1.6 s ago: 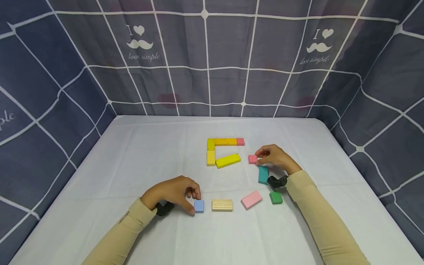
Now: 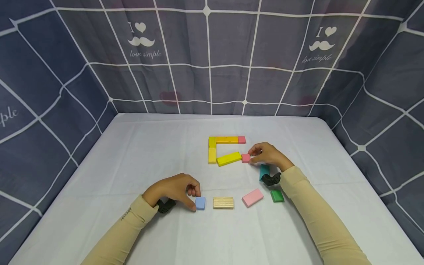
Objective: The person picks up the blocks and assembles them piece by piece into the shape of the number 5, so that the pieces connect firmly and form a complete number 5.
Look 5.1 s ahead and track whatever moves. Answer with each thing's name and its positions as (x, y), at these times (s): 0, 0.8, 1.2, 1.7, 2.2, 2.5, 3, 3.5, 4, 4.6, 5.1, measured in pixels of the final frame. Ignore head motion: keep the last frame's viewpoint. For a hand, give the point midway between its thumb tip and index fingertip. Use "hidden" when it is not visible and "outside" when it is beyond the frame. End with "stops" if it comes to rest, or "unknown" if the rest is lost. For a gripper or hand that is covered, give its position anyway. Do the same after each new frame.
teal rectangular block: (264, 172) (264, 172) (264, 172) (264, 172) (264, 172) (265, 173) (265, 173) (260, 172) (257, 172) (252, 171) (249, 170)
right hand: (249, 159) (252, 153) (259, 156) (267, 162) (269, 169) (269, 173) (269, 175) (264, 174) (260, 173) (256, 172) (254, 171)

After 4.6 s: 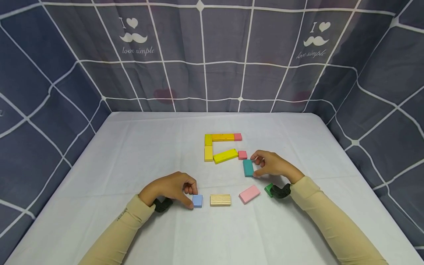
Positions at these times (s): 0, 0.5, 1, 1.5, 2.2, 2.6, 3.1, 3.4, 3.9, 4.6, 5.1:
right hand: (252, 169) (250, 168) (248, 168) (249, 168) (248, 168) (248, 167) (248, 166) (248, 166) (249, 168) (253, 187) (254, 193)

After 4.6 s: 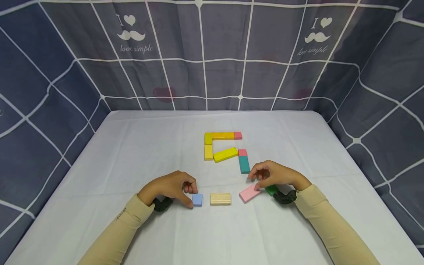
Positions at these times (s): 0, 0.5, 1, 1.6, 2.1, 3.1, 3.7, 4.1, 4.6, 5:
light pink rectangular block: (250, 193) (250, 193) (247, 188) (244, 183) stops
right hand: (253, 186) (254, 192) (251, 187) (248, 182) (247, 181) (247, 180) (247, 179) (247, 179) (246, 178) (243, 179)

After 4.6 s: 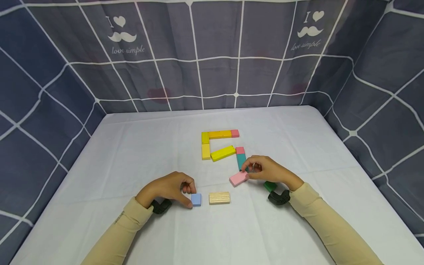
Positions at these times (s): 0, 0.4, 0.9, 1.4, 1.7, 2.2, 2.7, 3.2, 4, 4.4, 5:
striped natural wood block: (219, 198) (219, 198) (219, 198) (219, 198) (219, 198) (220, 198) (220, 194) (220, 190) (221, 186) stops
right hand: (244, 176) (240, 177) (233, 184) (229, 191) (227, 195) (226, 201) (227, 197) (227, 192) (227, 187) stops

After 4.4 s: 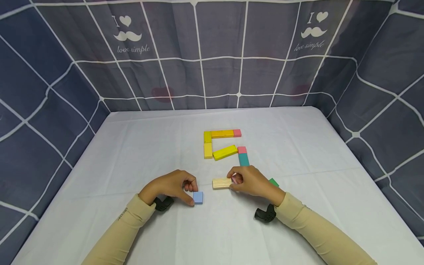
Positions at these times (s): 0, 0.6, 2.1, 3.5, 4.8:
light blue square block: (198, 198) (198, 198) (198, 198) (197, 197) (202, 189)
right hand: (229, 185) (229, 184) (260, 172) (276, 186) (275, 185)

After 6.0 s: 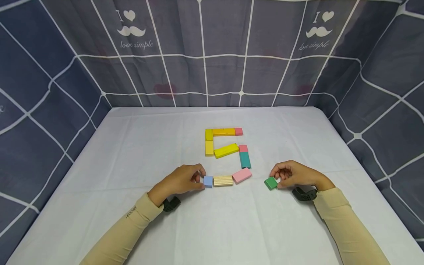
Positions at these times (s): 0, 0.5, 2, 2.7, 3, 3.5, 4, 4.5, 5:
green square block: (271, 183) (271, 184) (257, 174) (246, 171) (242, 169) (236, 168) (229, 167) (223, 167) (218, 168)
right hand: (275, 185) (275, 185) (261, 176) (249, 173) (245, 171) (239, 169) (232, 168) (225, 169) (220, 169)

